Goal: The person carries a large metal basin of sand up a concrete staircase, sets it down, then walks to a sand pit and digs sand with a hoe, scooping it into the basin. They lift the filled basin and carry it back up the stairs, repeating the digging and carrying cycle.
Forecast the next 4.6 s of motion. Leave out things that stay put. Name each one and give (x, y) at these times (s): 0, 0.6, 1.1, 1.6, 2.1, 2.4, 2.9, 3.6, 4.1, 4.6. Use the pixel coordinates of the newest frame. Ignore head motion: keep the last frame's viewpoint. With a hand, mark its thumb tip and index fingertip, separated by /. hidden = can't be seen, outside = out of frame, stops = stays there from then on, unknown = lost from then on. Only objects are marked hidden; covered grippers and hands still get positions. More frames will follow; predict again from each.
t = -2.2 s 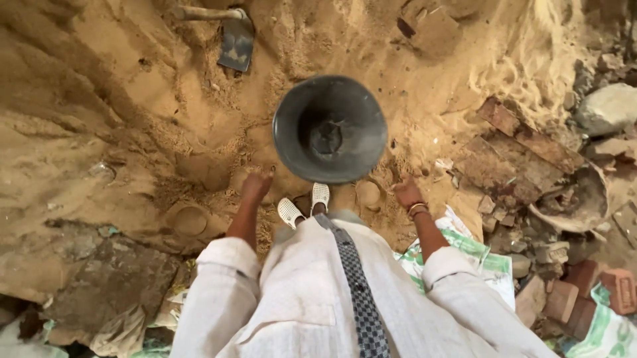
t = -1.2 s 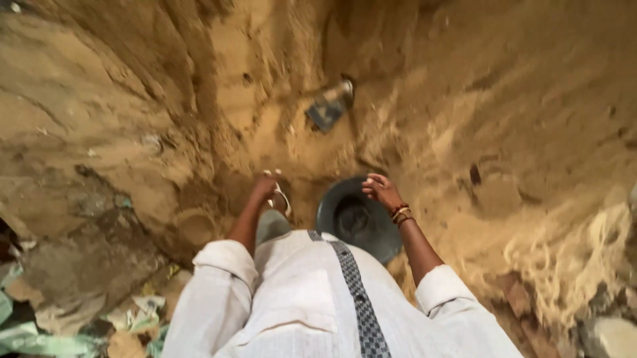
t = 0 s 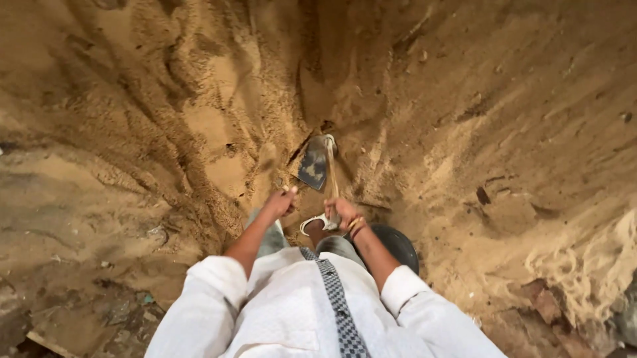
hoe with wooden handle: (329, 174) (345, 141) outside (313, 33) (335, 114) (333, 136) (331, 130) (384, 266) (385, 201) (383, 111)
left hand: (295, 190)/(296, 203) (366, 163)/(363, 169) outside (336, 105)/(331, 113) (359, 174)/(357, 184) (359, 199)/(354, 210) (346, 172)/(348, 182) (387, 263)/(385, 268) (388, 196)/(384, 200) (395, 159)/(393, 164)
right hand: (325, 201)/(325, 208) (370, 260)/(373, 244) (325, 47)/(332, 39) (323, 129)/(325, 123) (345, 190)/(346, 197) (343, 207)/(342, 214) (333, 181)/(330, 183) outside (375, 354)/(389, 339) (376, 190)/(385, 183)

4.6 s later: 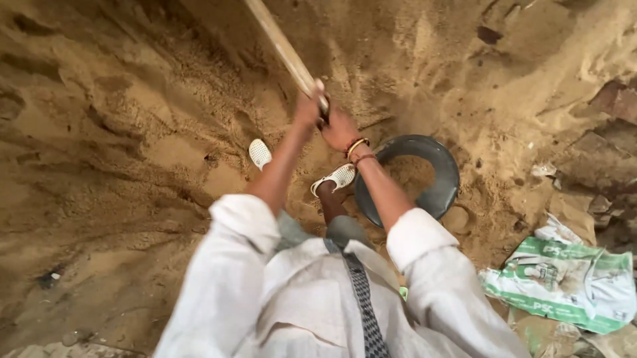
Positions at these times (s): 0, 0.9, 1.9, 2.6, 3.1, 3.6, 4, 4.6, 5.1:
hoe with wooden handle: (277, 42) (289, 150) (413, 219) (262, 88) (280, 171) (274, 160) (332, 182) (432, 229) (326, 183)
left hand: (318, 84)/(322, 90) (318, 191)/(319, 201) (402, 198)/(403, 203) (279, 83)/(281, 92) (327, 213)/(328, 221) (307, 164)/(310, 170) (329, 144)/(331, 152) (421, 198)/(420, 205) (322, 153)/(323, 159)
right hand: (321, 126)/(328, 113) (306, 202)/(305, 208) (516, 337)/(516, 328) (298, 174)/(306, 159) (307, 235)/(307, 232) (293, 204)/(299, 208) (450, 321)/(450, 291) (478, 289)/(482, 288) (409, 300)/(419, 285)

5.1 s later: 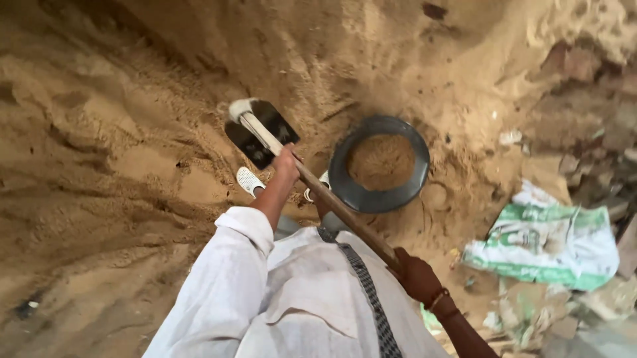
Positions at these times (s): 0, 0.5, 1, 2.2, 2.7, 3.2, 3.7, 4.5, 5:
hoe with wooden handle: (296, 166) (250, 90) (296, 130) (360, 207) (328, 159) (233, 126) (230, 121) stops
left hand: (293, 141)/(294, 147) (262, 95)/(261, 100) (325, 189)/(322, 191) (354, 188)/(360, 192) (334, 146)/(334, 151) (239, 169)/(244, 170) (283, 181)/(267, 156) (452, 230)/(463, 211) (448, 186)/(438, 192)
right hand: (387, 267)/(396, 252) (307, 195)/(317, 184) (310, 207)/(311, 202) (446, 335)/(454, 325) (399, 284)/(410, 268) (330, 241)/(335, 229) (316, 259)/(318, 251) (456, 245)/(428, 218) (443, 221)/(456, 200)

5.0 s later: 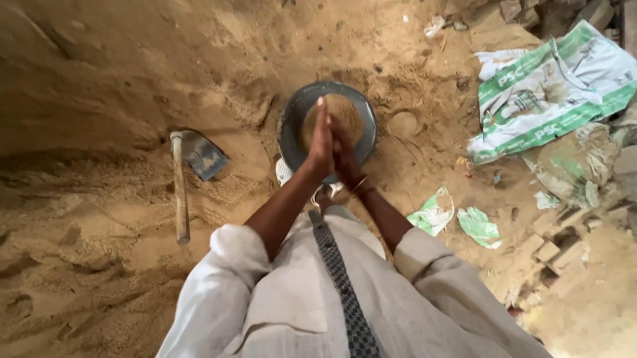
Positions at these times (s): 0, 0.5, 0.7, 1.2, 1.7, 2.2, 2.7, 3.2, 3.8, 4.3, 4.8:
dark gray metal basin: (327, 131) (327, 131) (327, 131) (327, 131) (327, 126) (320, 130) (328, 134) (319, 139) (340, 161) (376, 188) (379, 270)
left hand: (313, 107)/(331, 118) (250, 150)/(263, 162) (257, 164)/(257, 176) (284, 158)/(280, 167) (286, 156)/(273, 154) (269, 165)/(259, 163) (286, 163)/(284, 165) (271, 152)/(266, 160) (274, 130)/(263, 139) (325, 114)/(310, 104) (395, 181)/(380, 171)
right hand: (331, 138)/(334, 114) (381, 199)/(382, 202) (368, 203)/(370, 202) (375, 145)/(378, 146) (368, 119)/(374, 112) (365, 125)/(369, 127) (369, 119)/(375, 119) (364, 122)/(374, 120) (420, 168)/(422, 177) (464, 236)/(461, 251) (409, 348)/outside

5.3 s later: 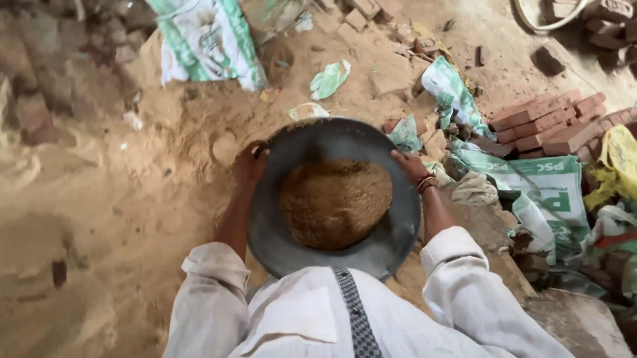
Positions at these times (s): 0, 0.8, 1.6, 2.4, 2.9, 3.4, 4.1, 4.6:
dark gray metal basin: (333, 203) (352, 96) outside outside outside outside outside outside
left hand: (268, 148)/(260, 149) (295, 35)/(280, 40) outside outside outside outside outside outside
right hand: (393, 150)/(400, 158) (410, 51)/(410, 57) outside outside outside outside outside outside

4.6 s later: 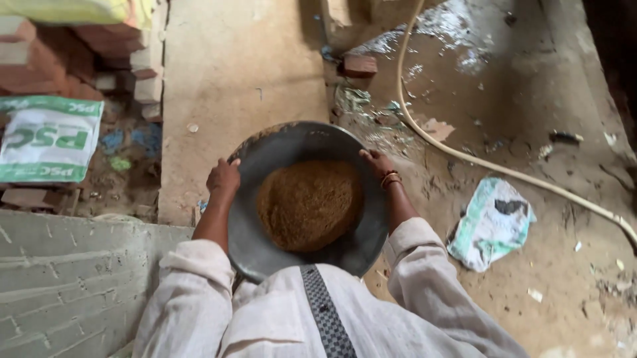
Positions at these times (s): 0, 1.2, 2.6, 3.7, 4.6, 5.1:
dark gray metal basin: (308, 204) (291, 29) outside outside outside outside
left hand: (237, 160)/(225, 166) outside outside outside outside outside
right hand: (360, 152)/(364, 157) outside outside outside outside outside

